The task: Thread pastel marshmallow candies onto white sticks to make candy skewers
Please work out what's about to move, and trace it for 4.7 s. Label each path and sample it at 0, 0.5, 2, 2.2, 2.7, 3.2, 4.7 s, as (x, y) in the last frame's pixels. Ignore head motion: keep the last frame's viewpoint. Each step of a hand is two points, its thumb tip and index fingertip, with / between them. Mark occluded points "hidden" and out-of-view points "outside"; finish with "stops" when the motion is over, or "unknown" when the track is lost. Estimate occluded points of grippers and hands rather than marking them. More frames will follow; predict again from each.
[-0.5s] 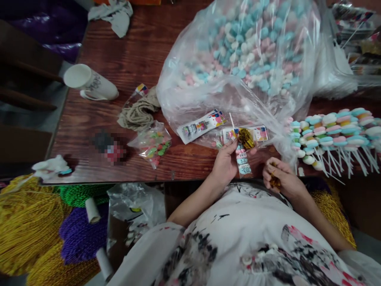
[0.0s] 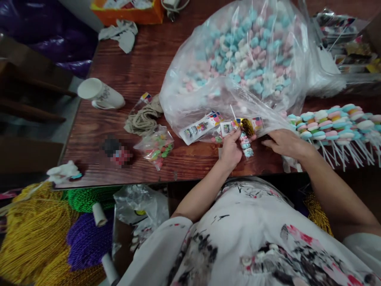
marshmallow skewer in printed wrapper: (245, 144) (248, 159) (220, 165) (215, 170) (227, 163) (237, 160) (241, 196)
large bundle of gold twist ties: (247, 127) (254, 140) hidden hidden hidden hidden hidden
left hand: (242, 128)/(242, 128) (249, 139)/(248, 139) (220, 152)/(225, 157) (216, 154)/(222, 157) (235, 151)/(235, 154) (244, 148)/(245, 154) (261, 202)/(256, 202)
right hand: (264, 142)/(264, 141) (288, 146)/(290, 129) (242, 125)/(237, 127) (234, 127)/(234, 129) (236, 154)/(223, 150) (248, 155)/(246, 143) (264, 191)/(259, 195)

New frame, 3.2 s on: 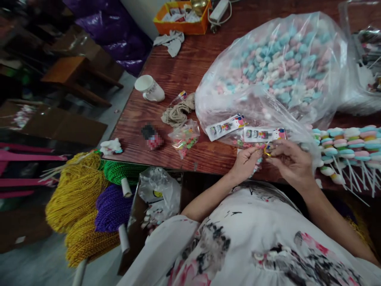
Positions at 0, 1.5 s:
marshmallow skewer in printed wrapper: (258, 160) (258, 194)
left hand: (269, 149)/(266, 157) (280, 203)/(273, 204)
right hand: (270, 157)/(270, 146) (282, 195)/(276, 197)

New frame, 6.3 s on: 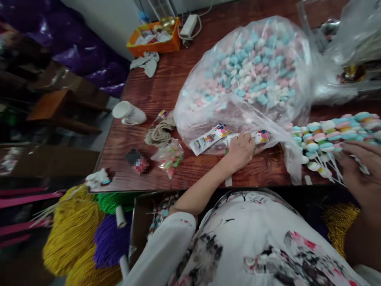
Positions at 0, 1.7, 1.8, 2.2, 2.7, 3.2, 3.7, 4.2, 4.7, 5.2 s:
marshmallow skewer with white and blue end candies: hidden hidden (305, 151) (279, 161) (270, 164) (275, 161) (270, 163) (263, 168) (264, 175) (265, 159)
clear printed candy wrapper: (253, 138) (247, 148) (247, 149) (255, 159) (252, 163) (256, 165) (254, 167) (255, 169) (256, 176) (255, 165)
left hand: (251, 149)/(251, 144) (244, 148)/(239, 152) (247, 150)/(240, 154) (249, 158)/(248, 158) (261, 173)/(265, 155) (267, 175)/(259, 158) (270, 177)/(260, 163) (276, 181)/(262, 168) (281, 196)/(266, 179) (268, 179)/(264, 159)

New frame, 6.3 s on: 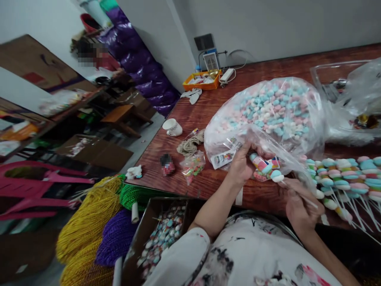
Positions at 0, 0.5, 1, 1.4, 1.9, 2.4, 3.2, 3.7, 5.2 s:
marshmallow skewer with white and blue end candies: (267, 168) (258, 172) (256, 165) (261, 188) (269, 194) (251, 179) (253, 176) (245, 167) (259, 191)
clear printed candy wrapper: (259, 162) (255, 166) (248, 157) (261, 177) (270, 189) (249, 174) (252, 175) (244, 166) (259, 191)
left hand: (245, 136)/(256, 148) (256, 146)/(257, 157) (265, 159)/(260, 168) (272, 192)/(267, 193) (270, 196)/(276, 201) (257, 168)/(256, 178) (247, 162)/(257, 172) (260, 174)/(258, 174) (263, 182)/(268, 186)
right hand: (289, 192)/(287, 186) (274, 196)/(271, 193) unknown

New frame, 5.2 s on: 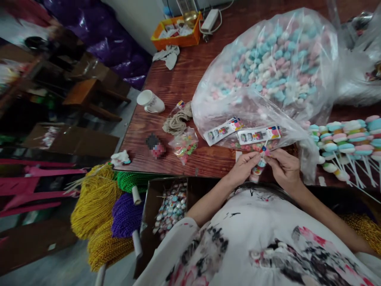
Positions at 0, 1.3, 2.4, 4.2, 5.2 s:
marshmallow skewer with white and blue end candies: (259, 165) (241, 169) (251, 172) (264, 144) (170, 205)
clear printed candy wrapper: (259, 165) (241, 169) (251, 172) (264, 141) (169, 206)
left hand: (264, 156)/(268, 159) (253, 169)/(250, 177) (263, 164)/(263, 172) unknown
right hand: (267, 158)/(264, 159) (276, 161)/(278, 163) (265, 168)/(263, 162) (263, 160)/(267, 168) (230, 192)/(226, 192)

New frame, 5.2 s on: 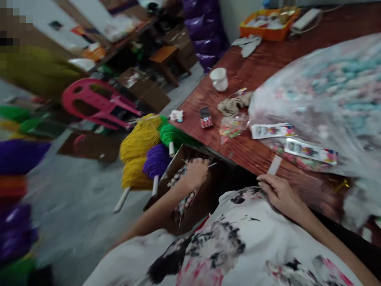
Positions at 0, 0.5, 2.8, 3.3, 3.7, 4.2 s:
marshmallow skewer with pink and blue end candies: hidden hidden (350, 179) (332, 179) (325, 179) (324, 186)
clear printed candy wrapper: (310, 151) (318, 148) (316, 166) (309, 172) (307, 174) (308, 183)
left hand: (211, 173)/(213, 171) (312, 155)/(310, 153) (311, 167)/(319, 164) (326, 190)/(322, 173) (323, 201)/(316, 178) (311, 207)/(309, 188)
right hand: (261, 186)/(256, 184) (312, 200)/(303, 197) outside outside/(375, 191) (380, 191)/(376, 190) (373, 201)/(366, 198)

